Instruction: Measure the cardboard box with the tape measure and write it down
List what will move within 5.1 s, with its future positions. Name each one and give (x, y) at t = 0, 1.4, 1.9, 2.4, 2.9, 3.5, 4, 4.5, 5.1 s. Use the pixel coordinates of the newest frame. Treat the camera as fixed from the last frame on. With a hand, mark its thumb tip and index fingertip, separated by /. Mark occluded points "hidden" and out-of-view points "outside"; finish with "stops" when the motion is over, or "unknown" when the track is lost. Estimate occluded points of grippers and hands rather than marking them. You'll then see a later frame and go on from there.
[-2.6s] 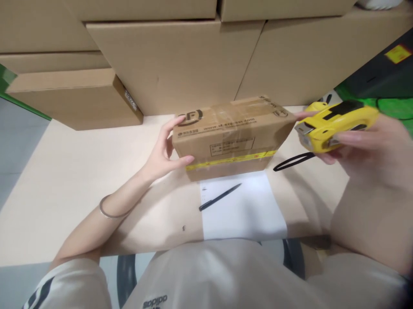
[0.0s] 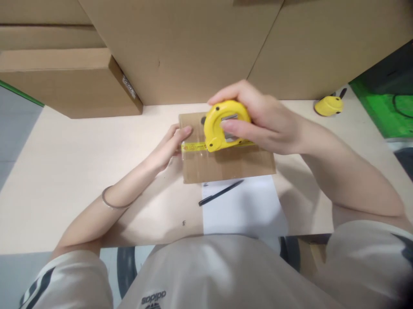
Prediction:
small cardboard box with yellow tape: (227, 153) (225, 140) stops
yellow tape measure with black strap: (226, 125) (215, 142) stops
black pen: (220, 192) hidden (236, 199) (236, 199) (235, 198) (236, 198) stops
left hand: (187, 126)/(197, 124) (213, 233)/(226, 220) (212, 231)/(224, 219) (212, 228)/(222, 219) stops

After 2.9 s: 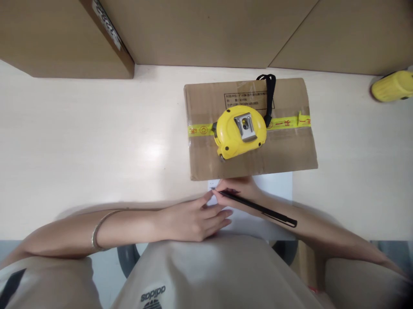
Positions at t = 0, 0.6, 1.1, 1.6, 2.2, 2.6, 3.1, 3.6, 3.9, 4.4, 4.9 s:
black pen: (254, 207) (255, 206) (255, 206) (260, 206) (258, 205) (258, 205) (257, 205) (257, 205) (259, 206) (261, 202) (258, 210)

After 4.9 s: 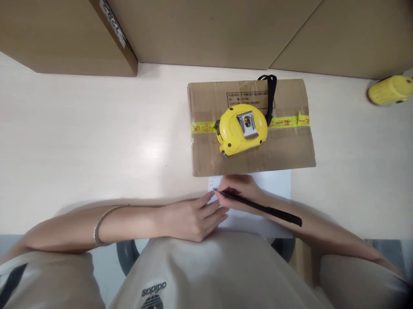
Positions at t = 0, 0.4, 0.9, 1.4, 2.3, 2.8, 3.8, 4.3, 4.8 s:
small cardboard box with yellow tape: (251, 127) (251, 127) (251, 127) (251, 127) (251, 127) (251, 127) (251, 127) (250, 128) (251, 141)
black pen: (258, 206) (255, 205) (256, 204) (256, 204) (256, 204) (257, 204) (246, 202) (240, 193) (240, 193)
left hand: (217, 224)/(228, 215) (216, 224)/(227, 216) (216, 224)/(227, 215) (216, 224)/(227, 215) (216, 224)/(227, 215) (216, 223)/(227, 216) (183, 153)/(179, 143) (194, 114)/(198, 97) (199, 122)/(202, 98)
right hand: (218, 192)/(224, 196) (218, 190)/(222, 197) (218, 190)/(223, 197) (219, 190)/(223, 197) (219, 191)/(223, 197) (220, 191)/(224, 198) (276, 189)/(269, 194) (319, 162)/(307, 160) (316, 176)/(289, 170)

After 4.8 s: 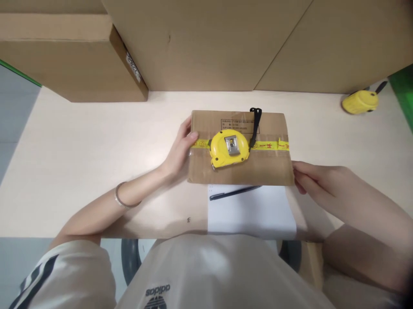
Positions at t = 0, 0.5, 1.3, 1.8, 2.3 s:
yellow tape measure with black strap: (229, 149) (229, 151) (285, 135) (330, 134) (201, 147)
left hand: (197, 134)/(200, 116) (178, 129)/(203, 125) (192, 140)/(202, 129) (191, 139)/(200, 128) (172, 121)/(194, 117)
right hand: (298, 175)/(277, 172) (227, 168)/(221, 136) (275, 151)/(278, 129) (308, 151)/(314, 131) (211, 149)/(192, 141)

